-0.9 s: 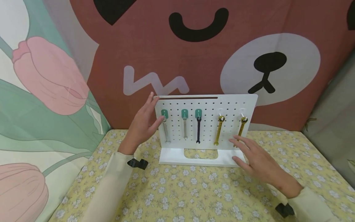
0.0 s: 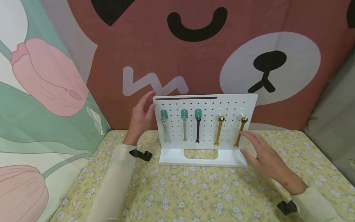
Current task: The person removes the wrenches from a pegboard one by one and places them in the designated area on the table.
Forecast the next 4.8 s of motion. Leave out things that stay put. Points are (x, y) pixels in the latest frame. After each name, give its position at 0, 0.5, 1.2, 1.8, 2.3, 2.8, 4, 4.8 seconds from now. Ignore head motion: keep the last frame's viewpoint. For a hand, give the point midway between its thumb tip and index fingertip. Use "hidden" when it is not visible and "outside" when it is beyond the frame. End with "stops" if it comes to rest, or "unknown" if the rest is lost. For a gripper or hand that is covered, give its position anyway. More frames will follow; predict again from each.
gold wrench: (241, 132) (241, 132) (241, 132) (240, 132) (240, 134) (241, 136) (246, 140) (248, 140)
right hand: (243, 142) (245, 138) (242, 135) (241, 136) (240, 143) (242, 145) (248, 144) (252, 143)

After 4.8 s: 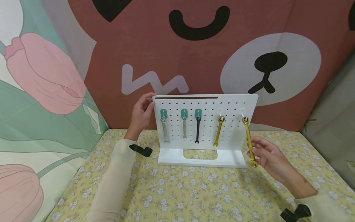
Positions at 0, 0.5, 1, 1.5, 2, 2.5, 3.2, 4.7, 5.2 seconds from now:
gold wrench: (249, 141) (252, 140) (259, 136) (261, 138) (257, 146) (252, 152) (251, 156) (250, 163) (250, 163)
right hand: (252, 144) (254, 143) (261, 138) (264, 139) (260, 145) (254, 151) (253, 155) (252, 159) (243, 148)

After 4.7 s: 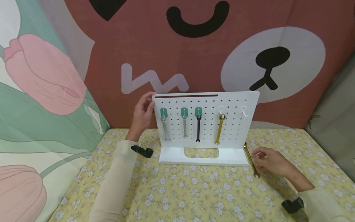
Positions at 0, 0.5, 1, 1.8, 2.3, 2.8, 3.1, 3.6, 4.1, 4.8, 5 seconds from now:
gold wrench: (220, 129) (220, 129) (220, 129) (218, 130) (218, 133) (222, 137) (222, 138) (225, 140) (227, 138) (248, 150) (251, 152)
right hand: (254, 157) (245, 146) (229, 134) (219, 131) (220, 134) (223, 134) (223, 136) (227, 137) (229, 135) (248, 143) (251, 146)

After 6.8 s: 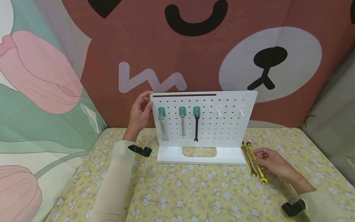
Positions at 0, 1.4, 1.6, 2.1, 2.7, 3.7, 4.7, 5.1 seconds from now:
right hand: (255, 155) (252, 151) (248, 149) (237, 144) (221, 140) (209, 131) (198, 130) (197, 133)

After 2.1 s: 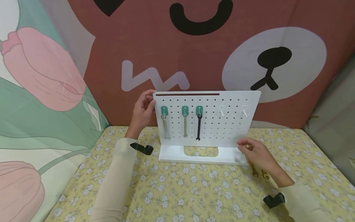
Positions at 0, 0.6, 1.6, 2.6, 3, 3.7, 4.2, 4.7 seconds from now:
purple wrench: (199, 127) (199, 127) (199, 127) (199, 127) (200, 130) (199, 133) stops
right hand: (239, 144) (223, 139) (211, 131) (201, 129) (200, 132) (201, 129) stops

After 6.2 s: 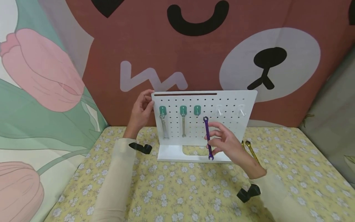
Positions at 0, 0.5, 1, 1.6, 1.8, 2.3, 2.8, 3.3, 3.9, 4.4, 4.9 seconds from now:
purple wrench: (208, 138) (229, 148) (249, 151) (261, 154) (262, 156) stops
right hand: (209, 133) (230, 141) (249, 143) (261, 148) (262, 149) (261, 152) (261, 153) (260, 151) (235, 146) (207, 138) (199, 135)

